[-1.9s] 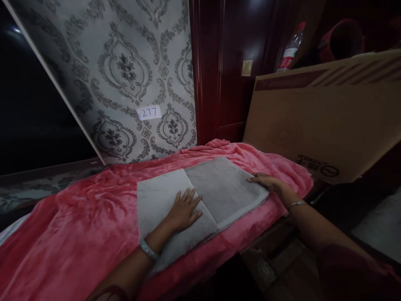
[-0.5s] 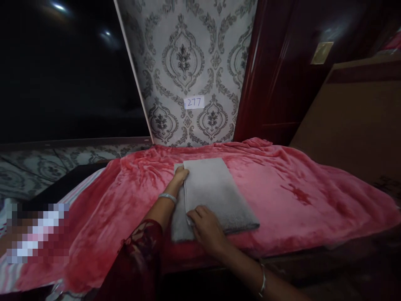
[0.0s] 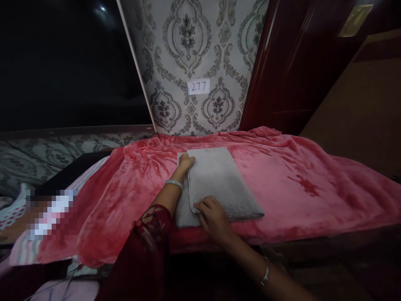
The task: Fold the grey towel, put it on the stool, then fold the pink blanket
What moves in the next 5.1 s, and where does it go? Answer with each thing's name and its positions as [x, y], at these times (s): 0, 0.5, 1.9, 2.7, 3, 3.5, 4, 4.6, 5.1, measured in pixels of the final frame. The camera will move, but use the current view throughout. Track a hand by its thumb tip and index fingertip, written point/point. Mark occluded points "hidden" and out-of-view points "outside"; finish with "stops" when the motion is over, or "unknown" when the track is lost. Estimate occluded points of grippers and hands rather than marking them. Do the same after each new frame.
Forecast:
left hand: [195, 159]/[193, 158] [189, 158]/[191, 156] [184, 156]/[182, 152] [196, 163]/[196, 157] [195, 162]/[195, 156] [203, 233]/[215, 221] [197, 235]/[214, 218] [201, 228]/[214, 216] [246, 237]/[255, 214]
right hand: [202, 213]/[192, 209] [197, 210]/[190, 209] [190, 216]/[186, 216] [197, 207]/[188, 191] [203, 238]/[187, 215] [209, 208]/[196, 199] [193, 167]/[188, 160] [205, 172]/[198, 164] [213, 172]/[206, 163]

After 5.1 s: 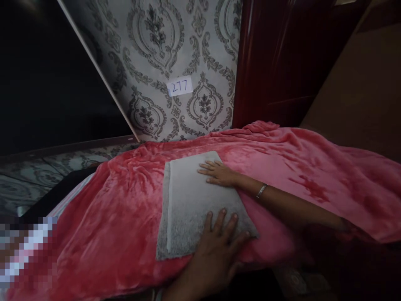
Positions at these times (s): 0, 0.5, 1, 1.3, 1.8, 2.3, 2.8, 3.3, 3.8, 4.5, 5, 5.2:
left hand: [243, 265]/[251, 235] [244, 266]/[252, 234] [189, 248]/[195, 228] [193, 253]/[195, 231] [194, 253]/[195, 231] [185, 258]/[189, 237] [185, 258]/[188, 240] [183, 256]/[187, 239] [182, 255]/[188, 238] [182, 251]/[187, 235] [187, 258]/[192, 239] [179, 234]/[176, 215]
right hand: [204, 182]/[197, 172] [204, 161]/[203, 153] [180, 219]/[167, 212] [170, 181]/[166, 174] [169, 169]/[166, 161] [172, 215]/[163, 210] [168, 173]/[164, 170] [164, 177]/[161, 169] [185, 182]/[180, 173] [209, 210]/[202, 190] [214, 214]/[208, 197] [216, 215]/[209, 197]

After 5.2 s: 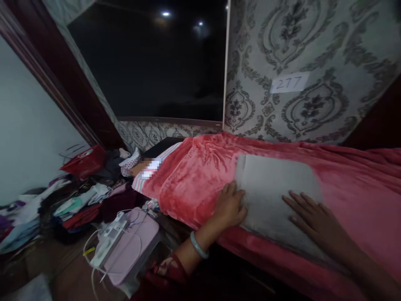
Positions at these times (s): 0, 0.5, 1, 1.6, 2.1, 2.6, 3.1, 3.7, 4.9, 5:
grey towel: [282, 203] [283, 203] [277, 192] [243, 184] stops
left hand: [248, 208]/[247, 193] [246, 178]/[236, 167] [250, 168]/[247, 152] [227, 165]/[222, 157] [266, 244]/[282, 228] [268, 242]/[276, 227] [243, 206]/[252, 199] [236, 205]/[241, 190] [218, 202]/[221, 186] [219, 202]/[222, 186]
right hand: [289, 217]/[282, 197] [327, 205]/[329, 192] [310, 184]/[317, 171] [274, 190]/[278, 174] [254, 191]/[246, 178] [260, 161]/[258, 154] [242, 171]/[235, 161] [234, 157]/[232, 150] [222, 157]/[219, 153] [223, 155]/[220, 152]

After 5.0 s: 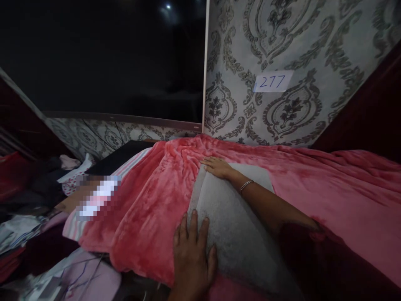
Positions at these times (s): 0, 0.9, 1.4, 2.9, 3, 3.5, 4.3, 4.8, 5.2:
grey towel: [239, 224] [239, 224] [239, 224] [239, 225] [240, 225] [260, 232] [253, 232] [252, 226] [258, 234]
left hand: [205, 243]/[207, 219] [211, 239]/[207, 217] [184, 218]/[181, 202] [203, 222]/[200, 204] [208, 221]/[206, 202] [245, 224]/[241, 200] [218, 206]/[210, 192] [214, 202]/[207, 186] [256, 278]/[269, 249]
right hand: [202, 168]/[199, 162] [251, 222]/[243, 201] [290, 245]/[283, 217] [258, 212]/[245, 200] [243, 199]/[235, 186] [221, 185]/[221, 178] [285, 207]/[278, 205] [285, 208]/[275, 194] [256, 216]/[242, 197]

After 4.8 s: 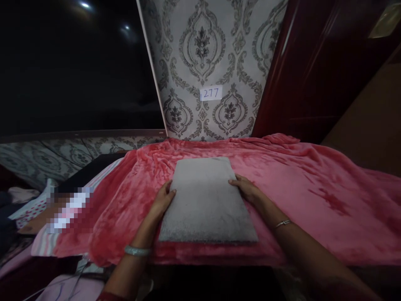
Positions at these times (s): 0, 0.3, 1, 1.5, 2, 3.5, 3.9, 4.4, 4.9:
left hand: [179, 189]/[174, 179] [210, 232]/[216, 210] [213, 237]/[218, 215] [210, 241]/[212, 223] [209, 243]/[211, 225] [244, 255]/[251, 231] [201, 244]/[205, 228] [196, 244]/[196, 227] [196, 243]/[196, 227]
right hand: [229, 181]/[225, 175] [208, 191]/[199, 180] [210, 165]/[209, 159] [183, 199]/[173, 193] [184, 169]/[181, 163] [217, 162]/[217, 155] [184, 204]/[174, 196] [180, 177]/[176, 173] [181, 170]/[180, 163]

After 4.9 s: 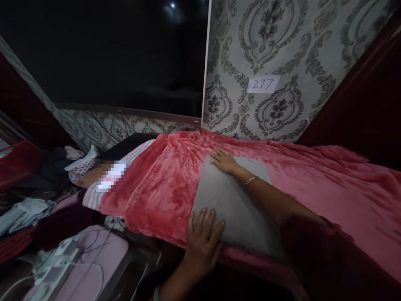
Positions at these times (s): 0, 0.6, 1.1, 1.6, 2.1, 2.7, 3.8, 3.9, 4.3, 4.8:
left hand: [222, 239]/[224, 224] [219, 246]/[223, 231] [265, 266]/[272, 247] [278, 270]/[285, 249] [287, 266]/[295, 247] [286, 267]/[295, 249] [242, 191]/[248, 183] [243, 186]/[248, 177] [240, 163]/[239, 157] [265, 195]/[270, 191]
right hand: [210, 161]/[208, 154] [211, 190]/[203, 180] [236, 193]/[227, 181] [239, 167]/[236, 159] [256, 186]/[249, 172] [260, 174]/[255, 165] [235, 227]/[222, 207] [235, 227]/[222, 207] [235, 226]/[222, 206] [238, 237]/[225, 210]

